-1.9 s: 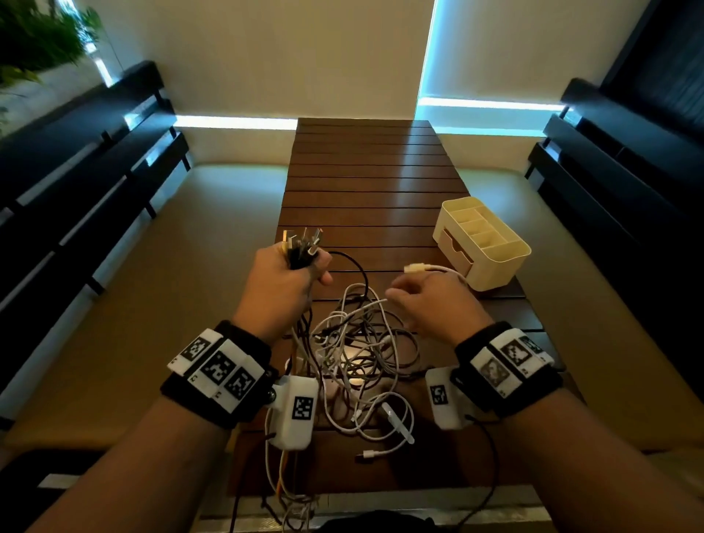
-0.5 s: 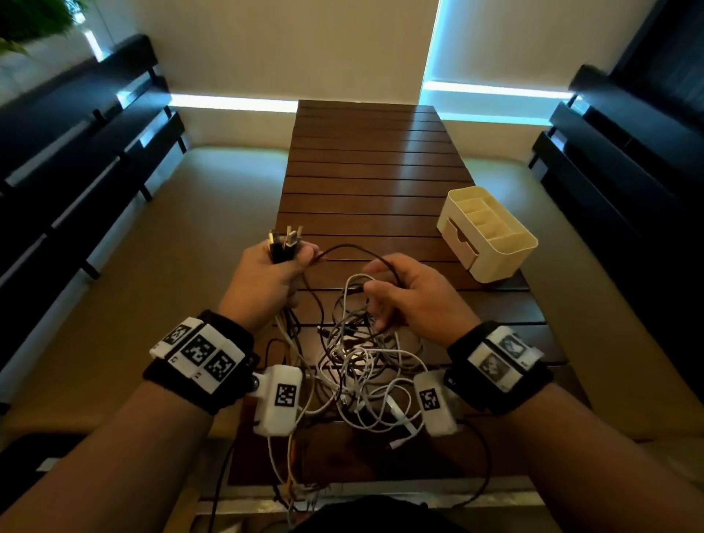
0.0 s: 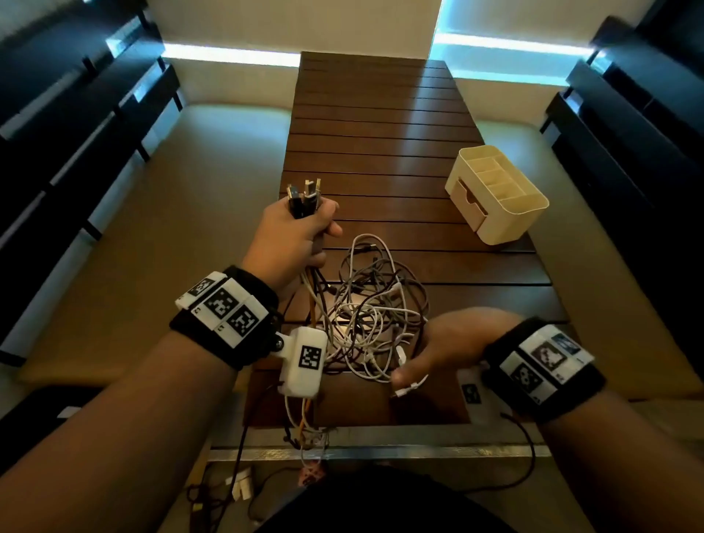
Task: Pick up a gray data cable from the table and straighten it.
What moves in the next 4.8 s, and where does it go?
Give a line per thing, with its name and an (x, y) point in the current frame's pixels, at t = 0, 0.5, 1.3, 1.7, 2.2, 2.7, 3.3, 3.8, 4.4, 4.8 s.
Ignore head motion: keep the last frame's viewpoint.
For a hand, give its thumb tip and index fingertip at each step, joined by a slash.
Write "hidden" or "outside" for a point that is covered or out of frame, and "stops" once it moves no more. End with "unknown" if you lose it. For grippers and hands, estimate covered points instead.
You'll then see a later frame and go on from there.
bundle of data cables: (304, 209) (313, 208) (295, 224) (285, 230) (296, 225) (312, 226) (295, 244) (298, 239) (307, 234) (307, 231)
black cable: (422, 330) (405, 339) (376, 355) (370, 343) (362, 328) (373, 462) (397, 438) (406, 418) hidden hidden
gray data cable: (377, 288) (377, 288) (377, 288) (377, 288) (377, 288) (377, 288) (377, 288) (377, 288) (352, 263) (352, 251)
white data cable: (368, 330) (368, 330) (368, 330) (368, 330) (368, 330) (368, 330) (377, 323) (395, 294) (382, 313) (382, 313)
left hand: (328, 205)/(334, 211) (340, 203)/(350, 211) (322, 220)/(323, 227) (307, 226)/(308, 233) (319, 221)/(317, 228) (337, 224)/(336, 231) (323, 234)/(322, 244) (323, 239)/(315, 248) (327, 241)/(323, 244) (324, 240)/(326, 238)
right hand: (385, 376)/(416, 380) (355, 356)/(339, 274) (372, 304)/(374, 309) (408, 302)/(410, 296) (411, 328)/(389, 295) (364, 340)/(359, 302) (379, 324)/(387, 283) (430, 273)/(424, 267) (344, 277)/(353, 280) (357, 262)/(358, 269)

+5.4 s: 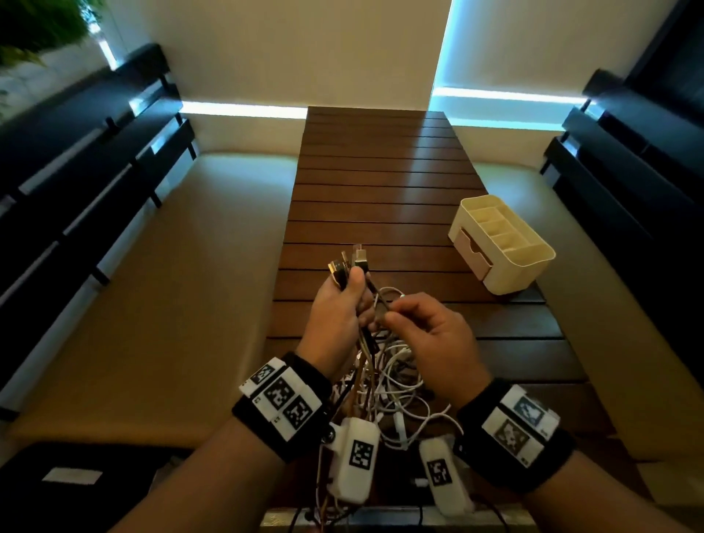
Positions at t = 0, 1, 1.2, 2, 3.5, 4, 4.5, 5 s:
bundle of data cables: (345, 275) (351, 298) (349, 295) (329, 280) (345, 274) (298, 275) (361, 279) (302, 236)
gray data cable: (378, 302) (367, 356) (367, 355) (381, 311) (384, 307) (379, 298) (394, 315) (374, 302)
left hand: (357, 263)/(370, 279) (381, 299)/(375, 313) (372, 293)/(363, 315) (366, 298)/(359, 295) (360, 287)/(360, 295) (315, 286)/(315, 288) (379, 295)/(377, 297) (326, 246)/(332, 248)
right hand: (387, 317)/(384, 314) (373, 360)/(365, 357) (370, 359)/(366, 358) (385, 279)/(381, 285) (383, 284)/(378, 287) (400, 310)/(398, 312) (381, 289)/(372, 284) (388, 337)/(384, 341)

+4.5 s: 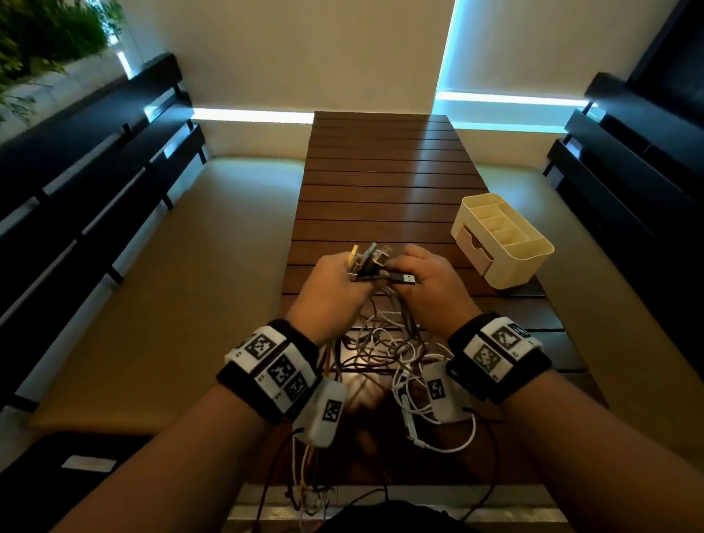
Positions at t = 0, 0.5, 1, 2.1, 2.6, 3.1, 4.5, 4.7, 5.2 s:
bundle of data cables: (366, 265) (312, 223) (320, 255) (369, 275) (354, 274) (339, 271) (347, 288) (348, 291) (350, 268)
gray data cable: (396, 295) (378, 282) (378, 289) (384, 305) (373, 315) (369, 320) (388, 317) stops
left hand: (383, 280)/(381, 282) (334, 232)/(340, 233) (336, 262)/(341, 262) (383, 289)/(385, 293) (365, 288)/(369, 292) (354, 284)/(355, 286) (373, 287)/(369, 294) (358, 286)/(368, 297) (353, 260)/(364, 290)
right hand: (385, 276)/(376, 272) (392, 323)/(388, 327) (393, 278)/(386, 271) (397, 288)/(386, 280) (401, 321)/(409, 313) (393, 401)/(392, 409) (369, 365)/(370, 365) (366, 365)/(366, 365) (336, 406)/(333, 392)

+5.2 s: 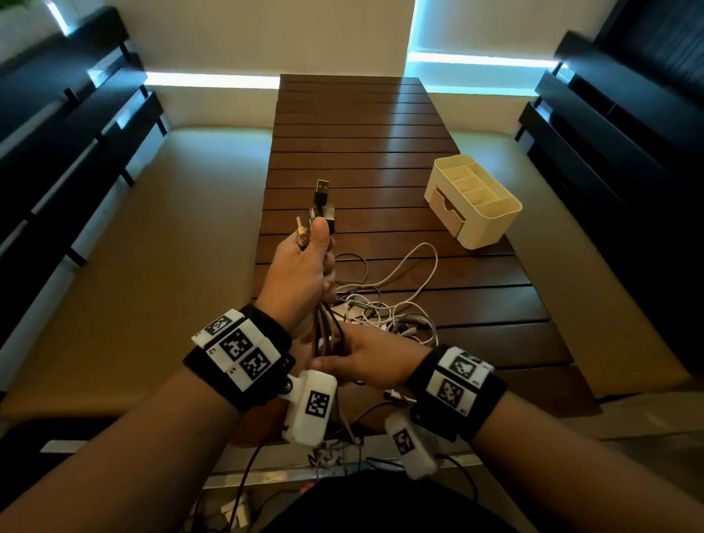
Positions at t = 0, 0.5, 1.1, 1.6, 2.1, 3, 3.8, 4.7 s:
bundle of data cables: (319, 225) (281, 243) (306, 244) (295, 250) (302, 249) (344, 244) (364, 262) (330, 245)
gray data cable: (356, 270) (342, 271) (343, 271) (341, 271) (346, 268) hidden (338, 252) hidden
white data cable: (387, 313) (383, 317) (386, 312) (391, 310) (397, 312) (381, 311) (382, 301) (366, 309)
left hand: (320, 216)/(334, 246) (290, 275)/(301, 250) (304, 248)/(323, 253) (314, 279)/(309, 266) (324, 257)/(319, 261) (357, 248)/(367, 248) (380, 276)/(380, 271) (346, 244)/(355, 247)
right hand: (312, 362)/(309, 350) (402, 300)/(410, 300) (404, 294)/(408, 295) (420, 286)/(429, 275) (420, 378)/(420, 368) (368, 265)/(369, 251) (382, 225)/(382, 235) (351, 262)/(348, 248)

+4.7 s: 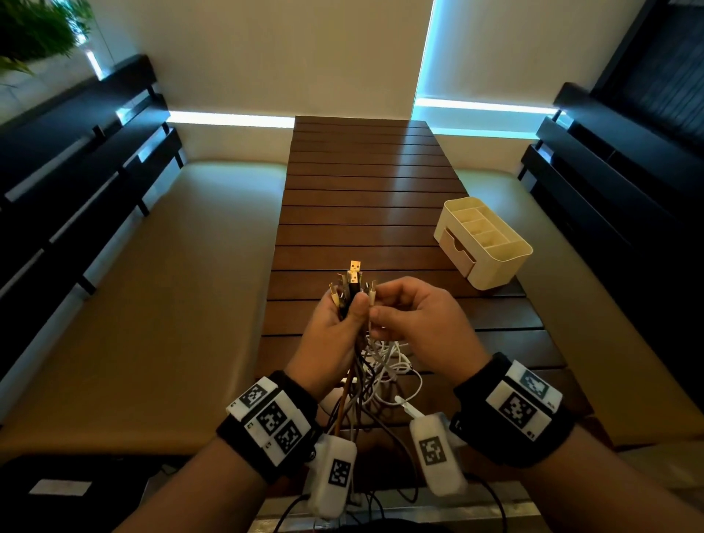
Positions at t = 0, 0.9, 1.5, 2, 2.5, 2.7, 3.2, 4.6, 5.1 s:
bundle of data cables: (350, 292) (359, 288) (318, 274) (318, 267) (297, 262) (335, 284) (354, 297) (313, 255) (328, 269)
gray data cable: hidden hidden (364, 311) (365, 308) (370, 320) hidden hidden (381, 314) (380, 315)
white data cable: (385, 358) (381, 371) (374, 349) (366, 340) (379, 341) (382, 341) (389, 350) (414, 330) (409, 335)
left hand: (367, 294)/(374, 293) (359, 277)/(371, 303) (325, 269)/(334, 275) (325, 264)/(337, 275) (321, 256)/(318, 270) (377, 298)/(354, 294) (373, 315)/(364, 322) (349, 261)/(328, 277) (360, 280)/(328, 290)
right hand: (371, 310)/(368, 296) (362, 306)/(376, 313) (388, 376)/(391, 362) (371, 351)/(373, 362) (397, 328)/(400, 341) (380, 301)/(378, 306) (373, 304)/(374, 304) (403, 325)/(406, 324) (384, 288)/(399, 256)

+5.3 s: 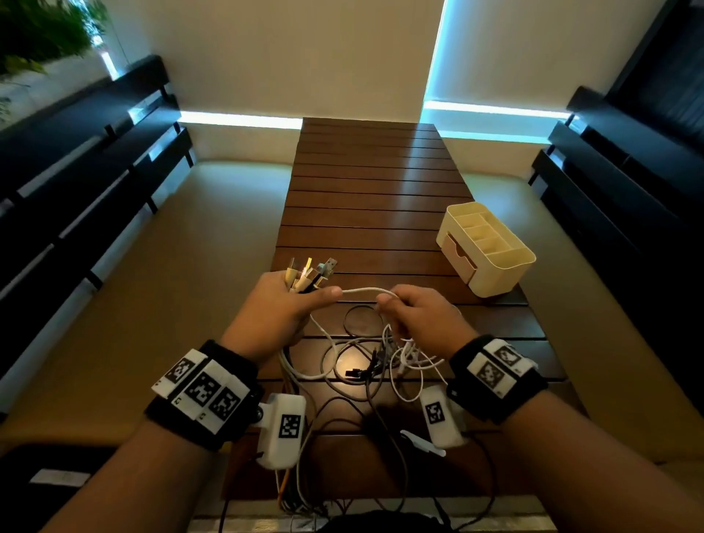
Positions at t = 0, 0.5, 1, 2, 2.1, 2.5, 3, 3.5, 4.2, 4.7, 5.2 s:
bundle of data cables: (309, 278) (317, 276) (336, 292) (342, 287) (345, 291) (302, 278) (339, 276) (300, 267) (345, 285) (290, 282) (336, 282)
gray data cable: (363, 322) (352, 347) (341, 364) (338, 367) (342, 368) (361, 331) (349, 339) (362, 331) (357, 350) (358, 335) (352, 333)
white data cable: (398, 341) (397, 359) (390, 366) (382, 362) (386, 358) (393, 346) (375, 364) (385, 342) (380, 356) (381, 340) (368, 361)
left hand: (339, 290)/(315, 300) (340, 284)/(330, 286) (357, 307)/(345, 317) (366, 302)/(356, 313) (372, 306)/(367, 318) (329, 283)/(310, 302) (360, 295)/(350, 299) (329, 282)/(313, 295) (367, 303)/(350, 314) (316, 290)/(304, 305) (358, 298)/(343, 309)
right hand: (381, 297)/(378, 311) (354, 314)/(353, 321) (352, 307)/(352, 310) (360, 306)/(362, 321) (368, 297)/(368, 307) (386, 307)/(391, 325) (359, 306)/(363, 316) (381, 306)/(388, 325) (371, 296)/(376, 306) (394, 322)/(392, 307) (374, 290)/(362, 283)

